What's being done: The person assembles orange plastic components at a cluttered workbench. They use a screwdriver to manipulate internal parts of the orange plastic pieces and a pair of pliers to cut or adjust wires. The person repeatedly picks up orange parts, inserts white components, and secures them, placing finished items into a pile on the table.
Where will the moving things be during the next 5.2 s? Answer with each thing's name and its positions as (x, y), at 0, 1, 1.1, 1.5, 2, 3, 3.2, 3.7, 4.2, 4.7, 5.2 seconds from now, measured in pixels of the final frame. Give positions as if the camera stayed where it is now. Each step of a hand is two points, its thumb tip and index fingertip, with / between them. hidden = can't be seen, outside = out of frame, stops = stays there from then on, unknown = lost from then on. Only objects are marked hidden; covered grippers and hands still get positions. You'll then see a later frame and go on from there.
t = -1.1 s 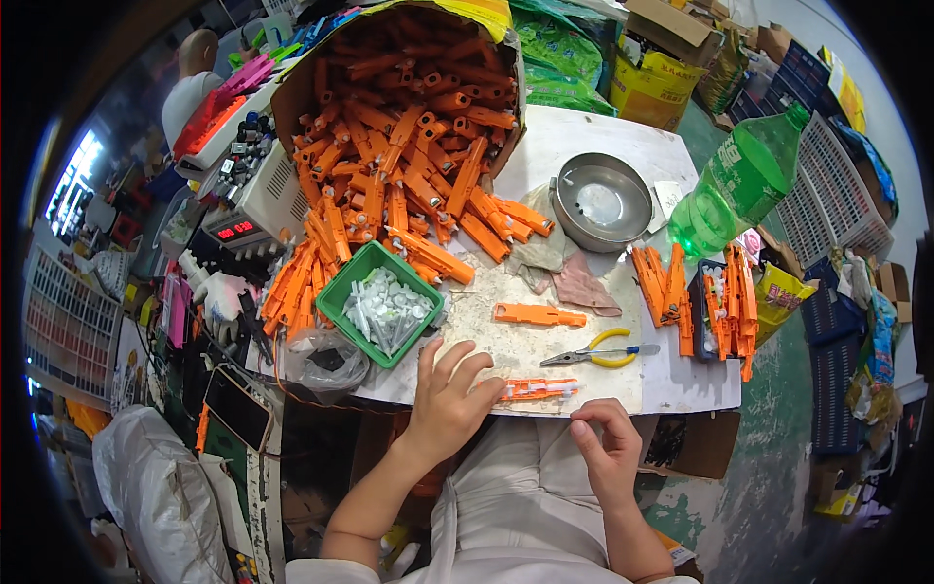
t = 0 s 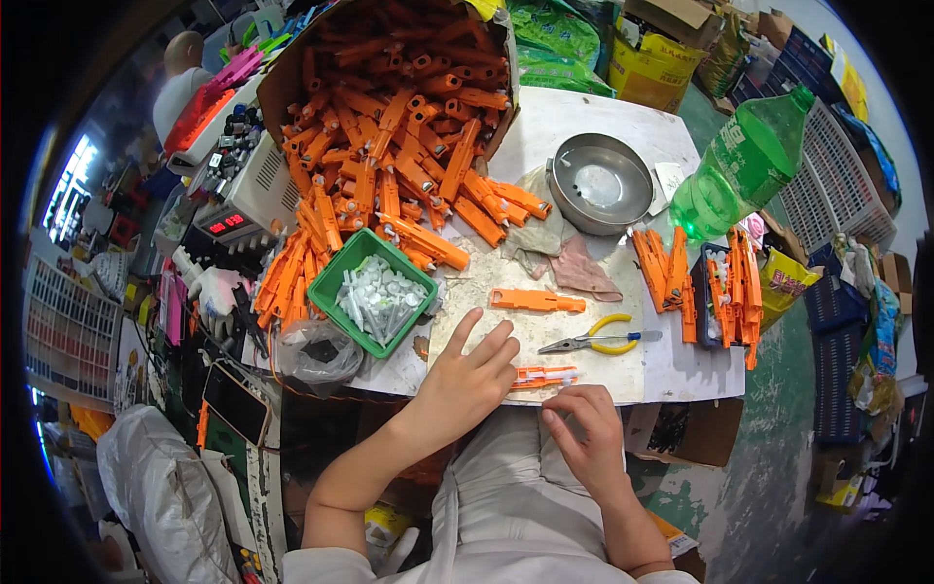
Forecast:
orange plastic cover shell: (537, 301) (533, 298) (532, 300) (523, 346) (514, 380) (528, 388) (523, 385) (532, 377) (551, 401) (570, 441) (524, 400)
orange plastic housing with internal components: (537, 377) (537, 377) (537, 377) (537, 377) hidden hidden hidden (533, 383) (551, 404) (566, 439) (521, 398)
left hand: (499, 383)/(499, 372) (478, 396)/(479, 368) (479, 394)/(480, 368) (475, 402)/(465, 360) (495, 404)/(491, 367) (500, 408)/(504, 384) (495, 402)/(500, 380) (499, 394)/(500, 366) (516, 424)/(513, 393) (563, 466)/(571, 440) (510, 411)/(540, 414)
right hand: (545, 416)/(551, 405) (544, 312)/(540, 289) (545, 313)/(540, 292) (548, 364)/(537, 337) (539, 396)/(528, 373) (574, 390)/(577, 385) (554, 383)/(559, 376) (565, 396)/(573, 361) (597, 396)/(582, 384) (605, 396)/(579, 389) (650, 401)/(641, 404)

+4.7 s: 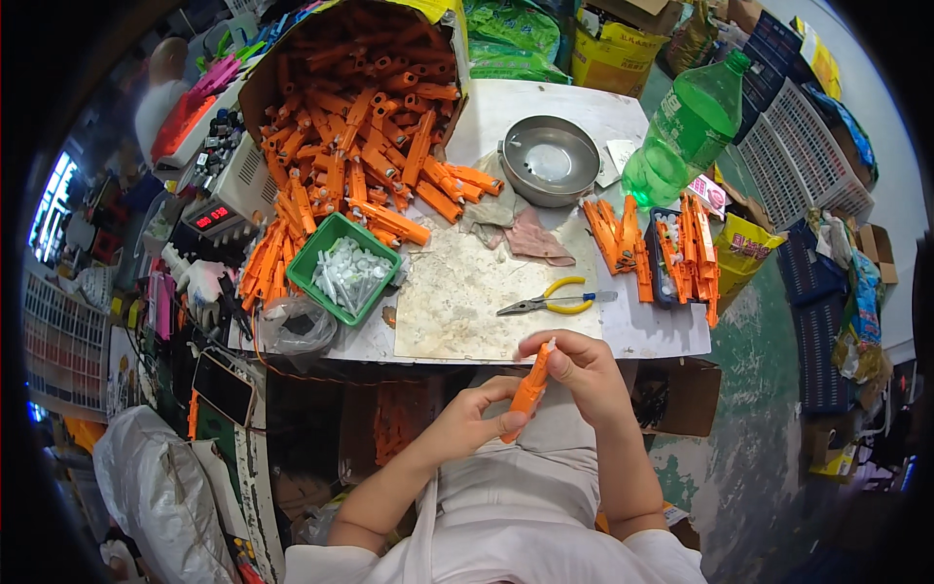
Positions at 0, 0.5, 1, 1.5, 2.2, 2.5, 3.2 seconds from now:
orange plastic cover shell: (528, 391) (482, 356) (491, 369) (535, 383) (570, 422) (504, 338) (499, 305)
orange plastic housing with internal components: (528, 394) (482, 358) (490, 371) (533, 385) (569, 423) (504, 339) (499, 308)
yellow test plug with wire: hidden hidden hidden (737, 389) (625, 337) (612, 347) (541, 370)
left hand: (525, 419)/(534, 397) (470, 366)/(501, 371) (482, 384)/(508, 386) (527, 403)/(548, 402) (561, 442)/(577, 428) (504, 357)/(525, 343) (522, 323)/(511, 300)
right hand: (554, 344)/(532, 343) (622, 371)/(615, 375) (602, 368)/(596, 364) (689, 446)/(698, 401) (623, 341)/(604, 305) (585, 356)/(594, 323) (509, 365)/(534, 351)

